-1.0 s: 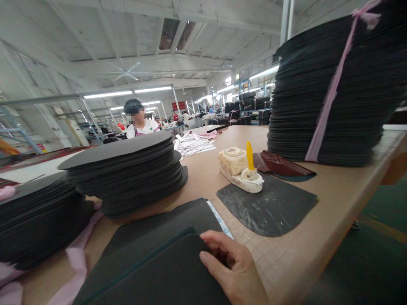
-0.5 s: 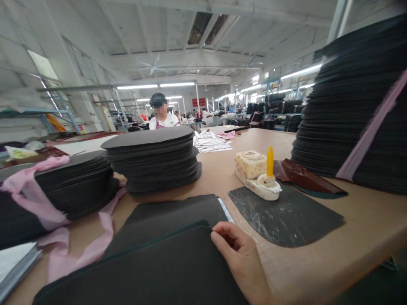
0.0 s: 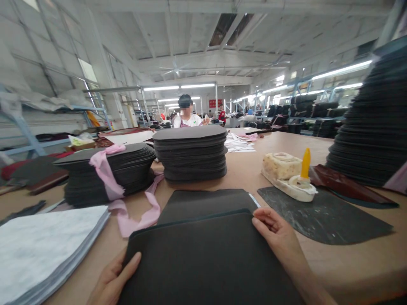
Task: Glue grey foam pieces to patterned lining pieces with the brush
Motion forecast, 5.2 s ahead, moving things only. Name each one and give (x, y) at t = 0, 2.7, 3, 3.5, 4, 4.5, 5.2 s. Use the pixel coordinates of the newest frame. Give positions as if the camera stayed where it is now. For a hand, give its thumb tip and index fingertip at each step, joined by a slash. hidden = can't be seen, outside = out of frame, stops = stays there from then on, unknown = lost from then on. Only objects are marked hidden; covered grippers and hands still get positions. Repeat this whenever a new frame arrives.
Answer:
brown leather piece with grey foam backing: (200, 263) (184, 268) (189, 265) (181, 275) (184, 283) (196, 283) (185, 291)
right hand: (251, 218)/(254, 217) (193, 237)/(188, 230) (163, 249)/(151, 248) (167, 260)/(165, 270) (168, 276)/(165, 292) (168, 262)/(163, 255) (158, 270)/(160, 265)

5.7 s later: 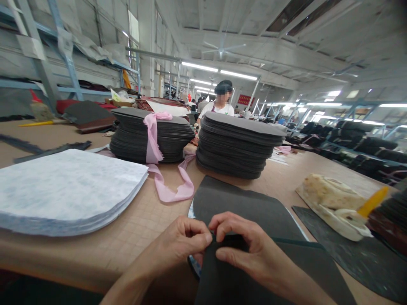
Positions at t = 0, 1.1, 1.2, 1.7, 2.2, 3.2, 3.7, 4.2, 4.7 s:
brown leather piece with grey foam backing: (264, 280) (261, 286) (257, 286) (263, 270) (229, 228) (236, 236) (232, 232) (250, 240) (255, 243)
left hand: (215, 238)/(209, 257) (216, 230)/(212, 238) (215, 228)/(209, 235) (219, 240)/(215, 244) (206, 230)/(203, 218) (199, 276)/(184, 244) (198, 275)/(208, 273) (210, 267)/(216, 281) (208, 259)/(214, 270)
right hand: (216, 252)/(221, 250) (219, 230)/(221, 239) (218, 224)/(220, 232) (227, 202)/(225, 208) outside/(234, 253) (243, 292)/(228, 289) (226, 283)/(215, 282) (217, 274)/(218, 289) (217, 270)/(219, 289)

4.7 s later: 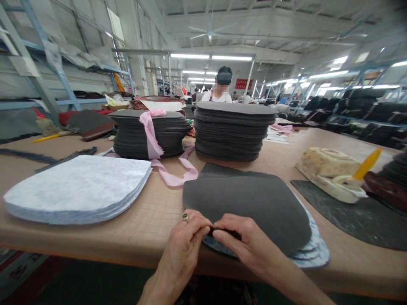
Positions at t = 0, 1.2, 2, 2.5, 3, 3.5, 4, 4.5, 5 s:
brown leather piece with grey foam backing: (245, 208) (331, 202) (248, 225) (250, 225) (253, 222) (254, 221) (257, 222) stops
left hand: (206, 225)/(212, 233) (237, 216)/(234, 185) (202, 236)/(195, 199) (200, 236)/(203, 214) (199, 235)/(202, 207) (204, 233)/(209, 205) (207, 230)/(206, 207) (212, 231)/(211, 203) (205, 232)/(207, 209)
right hand: (214, 231)/(217, 245) (284, 124)/(280, 128) (230, 184)/(230, 186) (218, 212)/(214, 201) (208, 241)/(209, 240) (210, 230)/(215, 239) (214, 221)/(225, 236) (215, 227)/(227, 238) (218, 231)/(227, 240)

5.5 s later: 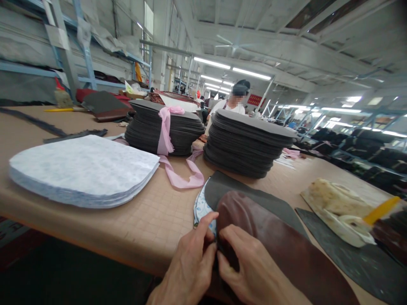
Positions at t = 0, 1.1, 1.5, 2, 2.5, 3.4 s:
brown leather piece with grey foam backing: (277, 247) (277, 249) (281, 250) (274, 248) (270, 249) (280, 257)
left hand: (210, 243)/(219, 216) (214, 243)/(218, 216) (215, 240)/(221, 218) (212, 234)/(210, 214) (211, 232)/(209, 214) (215, 236)/(216, 209)
right hand: (225, 251)/(217, 253) (224, 242)/(219, 250) (225, 242)/(220, 249) (221, 248)/(213, 251) (215, 254)/(211, 248) (231, 244)/(220, 223)

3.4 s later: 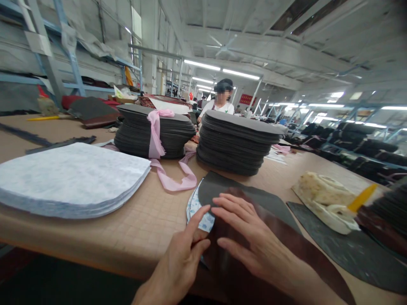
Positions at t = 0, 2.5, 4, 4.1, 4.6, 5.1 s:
brown leather piece with grey foam backing: (267, 252) (266, 249) (263, 227) (263, 227) (263, 231) (249, 234)
left hand: (206, 238)/(207, 210) (221, 193)/(220, 194) (218, 193)/(217, 183) (218, 193)/(217, 185) (215, 204)/(221, 192) (217, 206)/(226, 200)

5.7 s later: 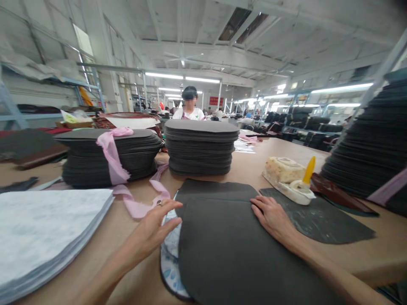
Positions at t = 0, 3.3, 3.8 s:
grey foam piece: (218, 191) (169, 242) (164, 246)
left hand: (180, 218)/(184, 206) (162, 253)/(167, 245) (170, 223)/(166, 205)
right hand: (254, 206)/(250, 202) (260, 273)/(244, 252) unknown

